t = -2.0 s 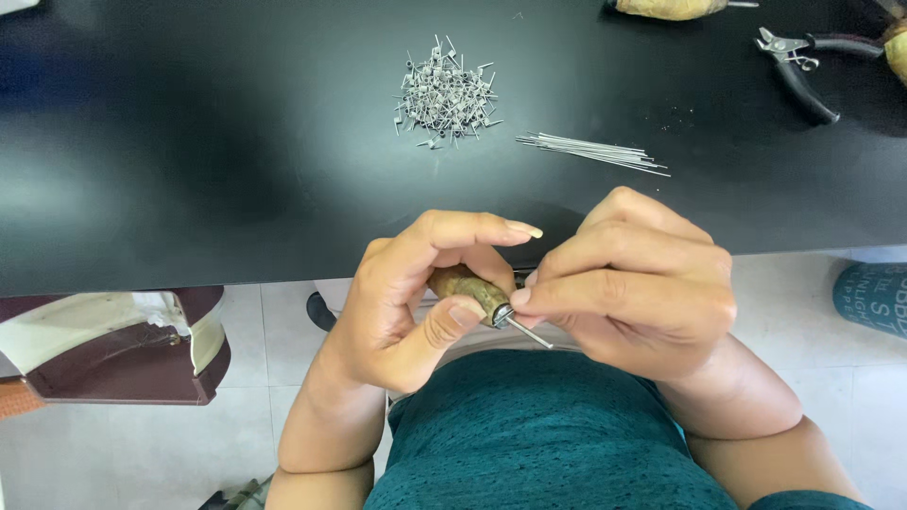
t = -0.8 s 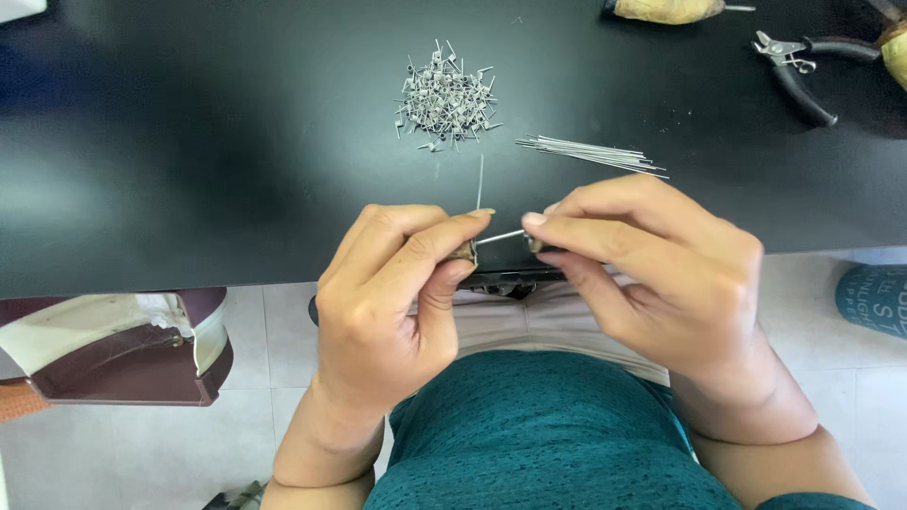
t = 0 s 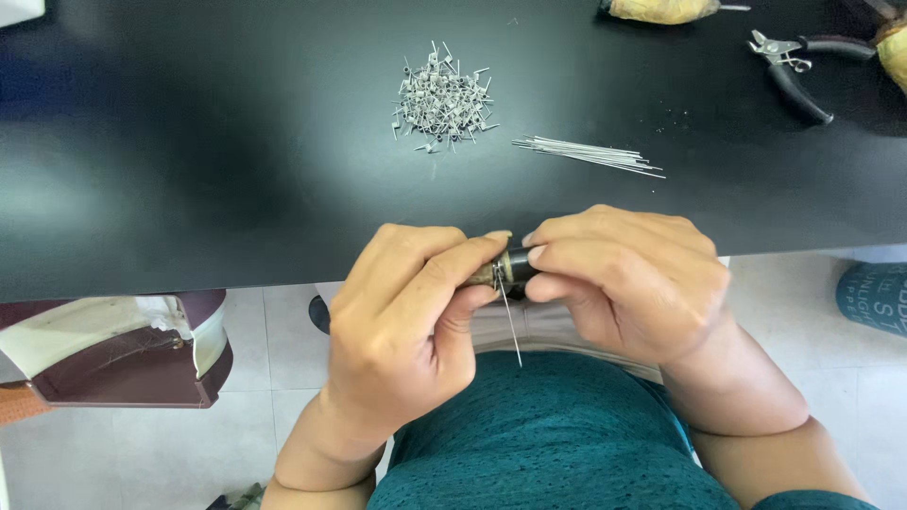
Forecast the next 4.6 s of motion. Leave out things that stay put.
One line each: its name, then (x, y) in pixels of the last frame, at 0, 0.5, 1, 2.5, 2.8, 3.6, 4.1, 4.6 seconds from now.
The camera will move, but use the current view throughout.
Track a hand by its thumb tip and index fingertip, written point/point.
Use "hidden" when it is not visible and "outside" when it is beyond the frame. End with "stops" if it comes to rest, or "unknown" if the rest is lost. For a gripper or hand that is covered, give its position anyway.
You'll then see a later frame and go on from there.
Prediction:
wooden-handled tool with metal pin: (482, 273) (478, 270) (473, 267) (485, 247) (446, 225) (376, 172) (393, 210) (428, 222)
black-handled winding tool: (524, 264) (541, 257) (537, 255) (531, 234) (550, 193) hidden hidden (618, 163)
thin metal wire: (510, 320) (518, 280) (516, 277) (508, 232) (480, 204) hidden hidden hidden
left hand: (479, 282)/(496, 241) (480, 255)/(520, 239) (466, 239)/(518, 235) (467, 266)/(467, 284) (456, 228)/(429, 197) (380, 164)/(392, 127) (405, 207)/(413, 166) (428, 217)/(456, 178)
right hand: (530, 283)/(537, 258) (566, 258)/(571, 276) (564, 235)/(582, 288) (553, 213)/(575, 268) (551, 196)/(515, 172) (565, 127)/(582, 152) (572, 141)/(581, 154) (570, 136)/(574, 154)

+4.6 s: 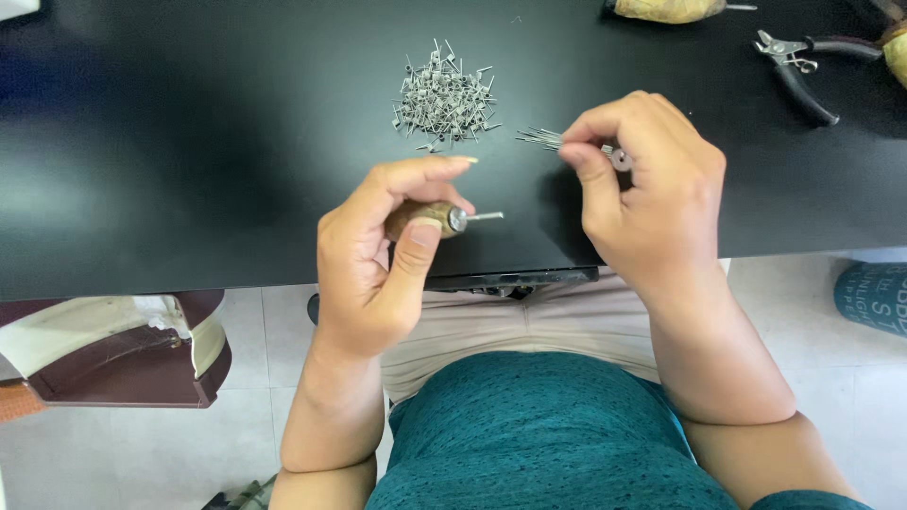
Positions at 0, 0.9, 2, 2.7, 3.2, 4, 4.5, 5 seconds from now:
wooden-handled tool with metal pin: (429, 220) (475, 292) (457, 255) (474, 275) (476, 264) (496, 257) (489, 259) (472, 248)
black-handled winding tool: (621, 160) hidden (540, 236) (528, 263) (524, 248) (539, 248) (532, 248) (517, 235)
thin metal wire: hidden hidden (482, 196) (512, 307) (498, 277) (516, 263) (505, 248) (495, 234)
left hand: (430, 215)/(458, 175) (479, 299)/(519, 241) (452, 251)/(483, 224) (470, 290)/(476, 255) (461, 233)/(504, 229) (451, 230)/(501, 228) (447, 241)/(503, 217) (461, 247)/(461, 272)
right hand: (573, 133)/(577, 151) (532, 287)/(514, 300) (558, 218)/(531, 234) (563, 243)/(549, 265) (544, 224)/(540, 239) (563, 223)/(578, 276) (567, 219)/(576, 270) (530, 211)/(560, 267)

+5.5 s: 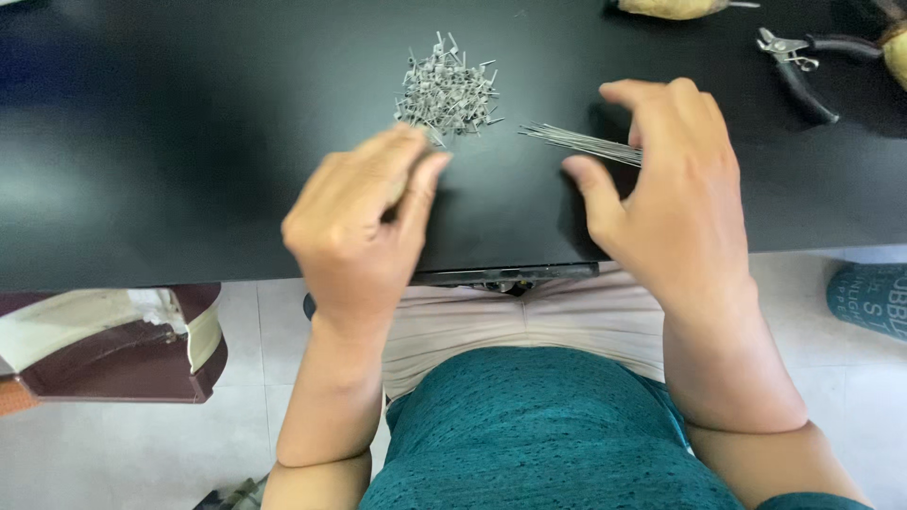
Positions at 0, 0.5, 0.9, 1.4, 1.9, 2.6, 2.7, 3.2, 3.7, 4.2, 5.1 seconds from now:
wooden-handled tool with metal pin: (401, 181) (397, 189) (464, 262) (479, 294) (478, 298) (467, 250) (468, 251) (491, 271) (481, 270) (479, 264) (480, 246)
black-handled winding tool: (552, 228) (588, 225) (618, 222) hidden hidden (551, 243) (541, 243) (529, 261) (544, 256) (541, 253) (529, 231)
thin metal wire: hidden hidden hidden hidden hidden (491, 184) (489, 186) (519, 308) (522, 279) (523, 273) (504, 259)
left hand: (441, 150)/(427, 140) (410, 181)/(411, 132) (460, 267)/(498, 204) (480, 302)/(526, 237) (492, 311)/(528, 241) (458, 243)/(490, 216) (456, 243)/(488, 220) (487, 277)/(510, 237) (493, 258)/(524, 237) (467, 235)/(520, 226) (459, 227)/(490, 228)
right hand: (578, 161)/(607, 98) (580, 129)/(588, 151) (548, 210)/(556, 223) (527, 300)/(525, 302) (520, 305)/(519, 311) (535, 248)/(532, 220) (544, 228)/(527, 223) (532, 283)/(545, 255) (572, 256)/(571, 273) (571, 231)/(583, 284) (546, 232)/(540, 215)

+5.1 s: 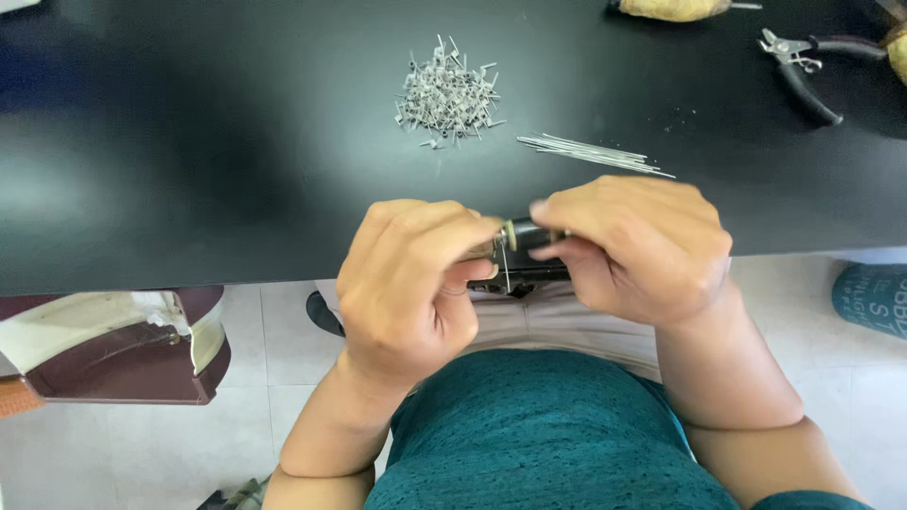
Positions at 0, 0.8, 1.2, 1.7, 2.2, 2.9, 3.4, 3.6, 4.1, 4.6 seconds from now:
wooden-handled tool with metal pin: (480, 249) (483, 246) (421, 179) (384, 167) (478, 281) (482, 299) (452, 250) (465, 250) (462, 262) (458, 251)
black-handled winding tool: (530, 234) (529, 232) hidden hidden hidden hidden (566, 230) (554, 241) (541, 245) (542, 262)
thin metal wire: (505, 262) (504, 232) hidden hidden hidden hidden hidden hidden hidden hidden
thin metal wire: hidden hidden hidden hidden hidden hidden (489, 183) (491, 185) (490, 213) (482, 201)
left hand: (460, 230)/(491, 231) (464, 251)/(467, 262) (438, 173)/(430, 157) (384, 152)/(397, 122) (471, 287)/(516, 224) (485, 314)/(524, 244) (445, 246)/(478, 219) (459, 248)/(489, 217) (462, 258)/(487, 235) (455, 248)/(478, 225)
right hand: (547, 235)/(541, 218) (532, 221)/(516, 245) (569, 162)/(593, 112) (574, 126)/(587, 147) (536, 256)/(540, 274) (534, 305)/(524, 307) (548, 263)/(557, 215) (542, 241)/(538, 219) (551, 231)/(541, 235) (553, 261)/(555, 253)

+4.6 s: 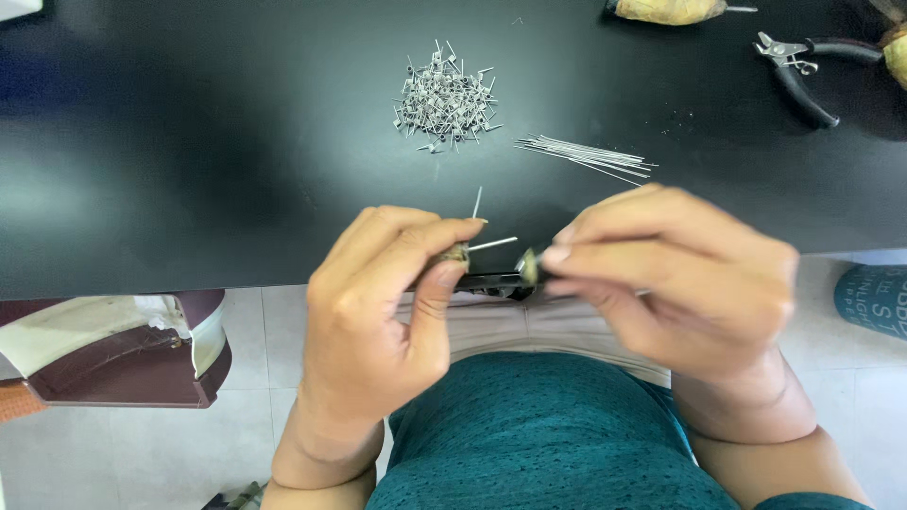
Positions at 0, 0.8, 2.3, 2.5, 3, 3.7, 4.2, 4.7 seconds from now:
wooden-handled tool with metal pin: (453, 255) (471, 246) (481, 257) (483, 250) (482, 250) (478, 229) (396, 165) (384, 186)
black-handled winding tool: (537, 266) (535, 239) (528, 237) (531, 235) (529, 233) (522, 219) hidden hidden
thin metal wire: (478, 205) (498, 196) (502, 271) (497, 219) (498, 222) (501, 221) hidden hidden
left hand: (451, 252)/(474, 229) (474, 244)/(494, 222) (469, 224)/(509, 217) (461, 232)/(476, 236) (457, 228)/(477, 232) (453, 236)/(482, 240) (428, 137)/(411, 134) (401, 173)/(396, 121)
right hand: (549, 265)/(551, 257) (534, 245)/(546, 234) (547, 218)/(548, 228) (562, 244)/(550, 235) (557, 240)/(552, 239) (527, 201)/(504, 210) (565, 164)/(592, 124) (585, 131)/(590, 149)

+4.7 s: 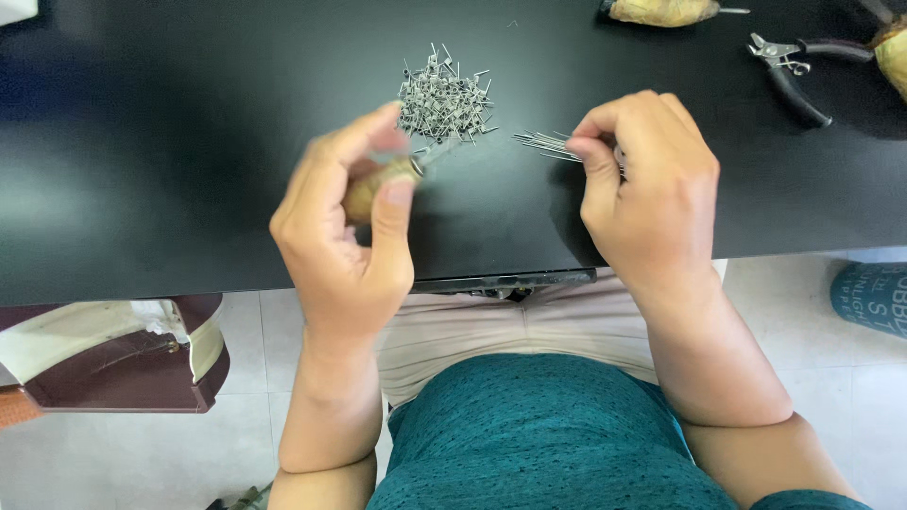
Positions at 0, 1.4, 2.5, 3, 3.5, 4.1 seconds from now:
wooden-handled tool with metal pin: (383, 184) (464, 255) (464, 270) (465, 267) (474, 265) (479, 259)
black-handled winding tool: hidden (613, 207) (518, 255) (514, 249) (517, 246) (524, 243)
thin metal wire: hidden (516, 185) (504, 319) (488, 283) (490, 271) (499, 270)
left hand: (399, 171)/(394, 120) (458, 241)/(495, 222) (458, 275)/(469, 255) (450, 235)/(493, 232) (444, 227)/(497, 226) (466, 245)/(491, 234)
right hand: (582, 129)/(587, 147) (584, 229)/(574, 192) (545, 236)/(535, 251) (527, 236)/(532, 243) (518, 243)/(524, 236) (546, 235)/(541, 233)

